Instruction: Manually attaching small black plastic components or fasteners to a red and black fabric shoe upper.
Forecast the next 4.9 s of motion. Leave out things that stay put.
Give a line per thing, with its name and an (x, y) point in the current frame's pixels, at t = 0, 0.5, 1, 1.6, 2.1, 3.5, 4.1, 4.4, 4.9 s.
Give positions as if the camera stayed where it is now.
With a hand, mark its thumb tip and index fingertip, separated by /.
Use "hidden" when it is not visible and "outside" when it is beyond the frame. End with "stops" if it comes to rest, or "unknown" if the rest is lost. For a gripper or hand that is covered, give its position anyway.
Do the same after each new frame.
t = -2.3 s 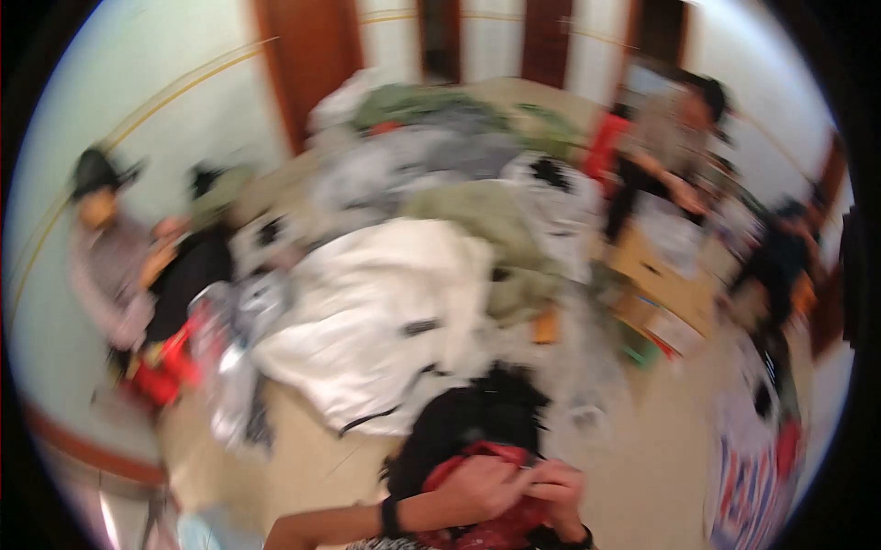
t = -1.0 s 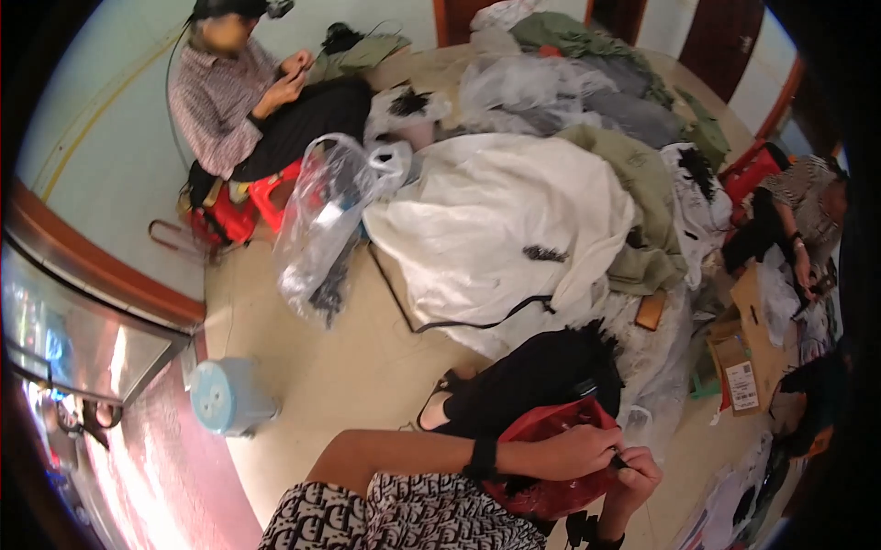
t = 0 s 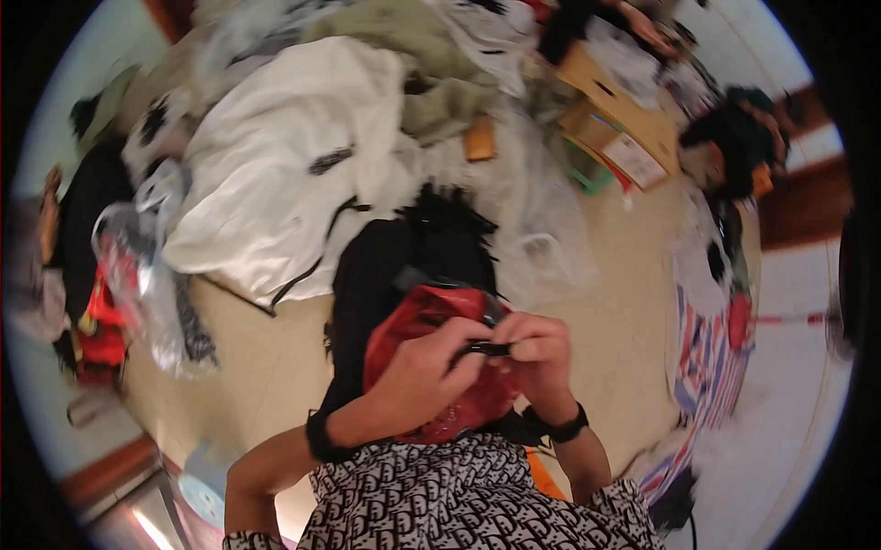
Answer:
short black strap with metal buckle: (485, 349) (507, 359) (512, 359) (518, 357) (516, 357) hidden hidden hidden hidden
left hand: (476, 358)/(484, 331) (490, 366)/(500, 351) (500, 366)/(505, 352) (502, 359)/(510, 350) (503, 361)/(508, 349) (509, 354)/(499, 350) (502, 334)/(487, 325) (480, 339)/(472, 331) (480, 357)/(477, 347)
right hand: (517, 351)/(506, 351) (532, 357)/(518, 359) (533, 354)/(523, 359) (535, 353)/(525, 356) (535, 353)/(525, 356) (506, 368)/(512, 363) (511, 363)/(513, 358) (498, 386)/(501, 382) (490, 387)/(499, 390)

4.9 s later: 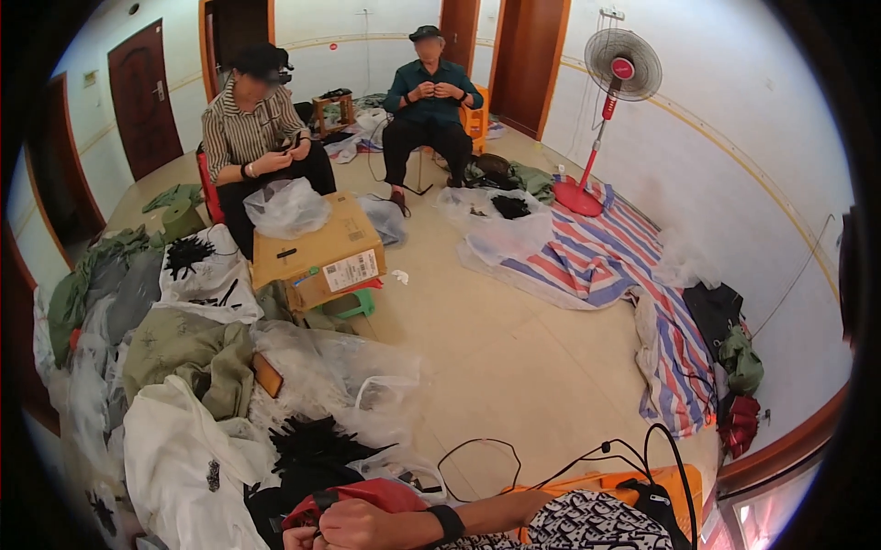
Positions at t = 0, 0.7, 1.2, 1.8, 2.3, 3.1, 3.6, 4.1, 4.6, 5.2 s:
short black strap with metal buckle: hidden (330, 544) (351, 549) (351, 543) (352, 541) (350, 539) (348, 537) (347, 542) outside outside
left hand: (320, 537)/(319, 532) (332, 549)/(325, 539) (349, 549)/(337, 538) outside/(344, 543) outside/(345, 541) (343, 548)/(339, 540) (342, 545)/(337, 539) (343, 544)/(338, 538) outside outside/(339, 544)
right hand: (333, 548)/(343, 545) outside outside (354, 534)/(358, 536) (355, 520)/(361, 528) (353, 522)/(357, 528) (353, 524)/(355, 527) (351, 543)/(350, 537) outside/(343, 549) outside/(353, 549)

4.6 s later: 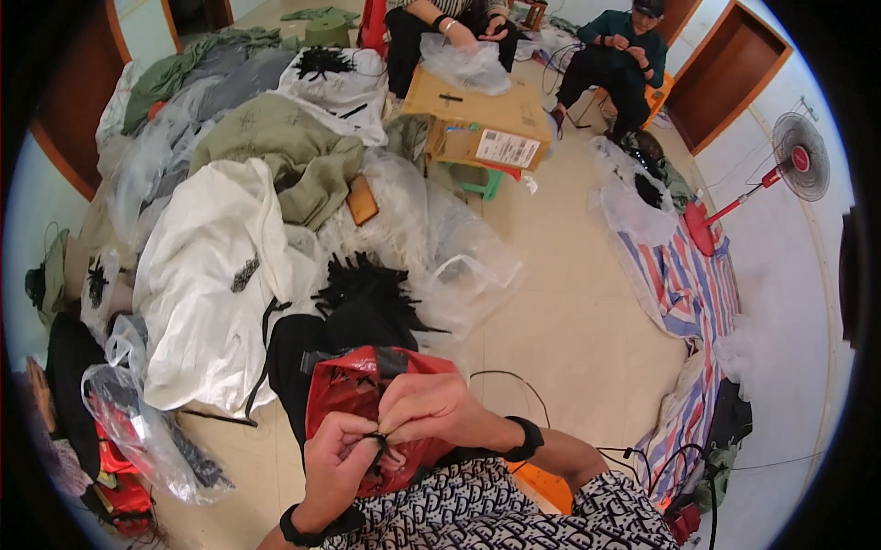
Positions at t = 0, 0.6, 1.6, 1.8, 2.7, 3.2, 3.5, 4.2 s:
short black strap with metal buckle: (380, 441) (378, 446) (353, 420) (378, 425) (315, 414) (342, 432) (373, 426) (371, 416)
left hand: (369, 442)/(368, 430) (368, 436)/(374, 416) (359, 422)/(354, 388) (373, 439)/(364, 393) (317, 414)/(315, 402) (331, 432)/(338, 420) (362, 420)/(365, 413) (362, 406)/(363, 402)
right hand: (394, 439)/(390, 428) (392, 439)/(393, 430) (380, 422)/(376, 412) (393, 408)/(391, 399) (333, 421)/(313, 399) (366, 419)/(340, 417) (387, 411)/(378, 416) (382, 412)/(372, 399)

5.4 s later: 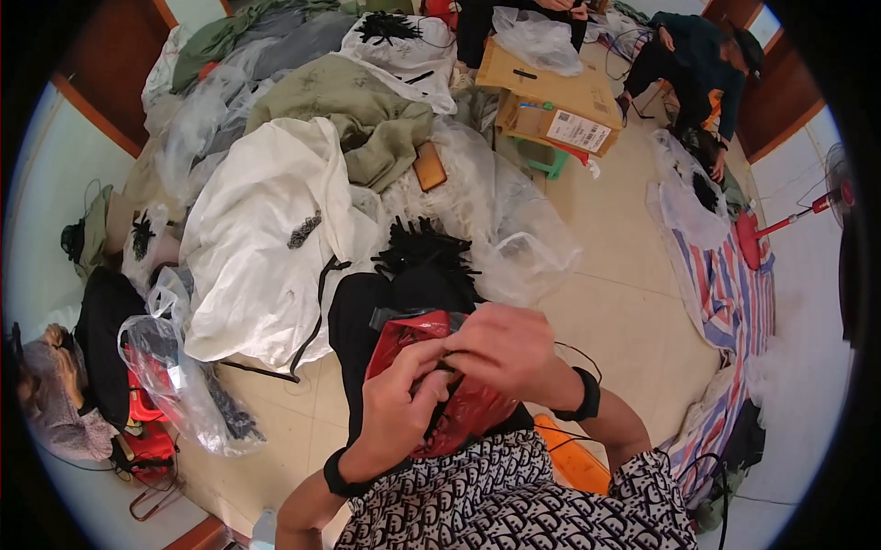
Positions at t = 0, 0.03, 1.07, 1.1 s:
left hand: (441, 376)/(443, 344) (441, 375)/(442, 343) (414, 407)/(417, 394) (424, 412)/(426, 395)
right hand: (450, 360)/(453, 343) (453, 357)/(456, 342) (471, 354)/(467, 343) (462, 383)/(456, 376)

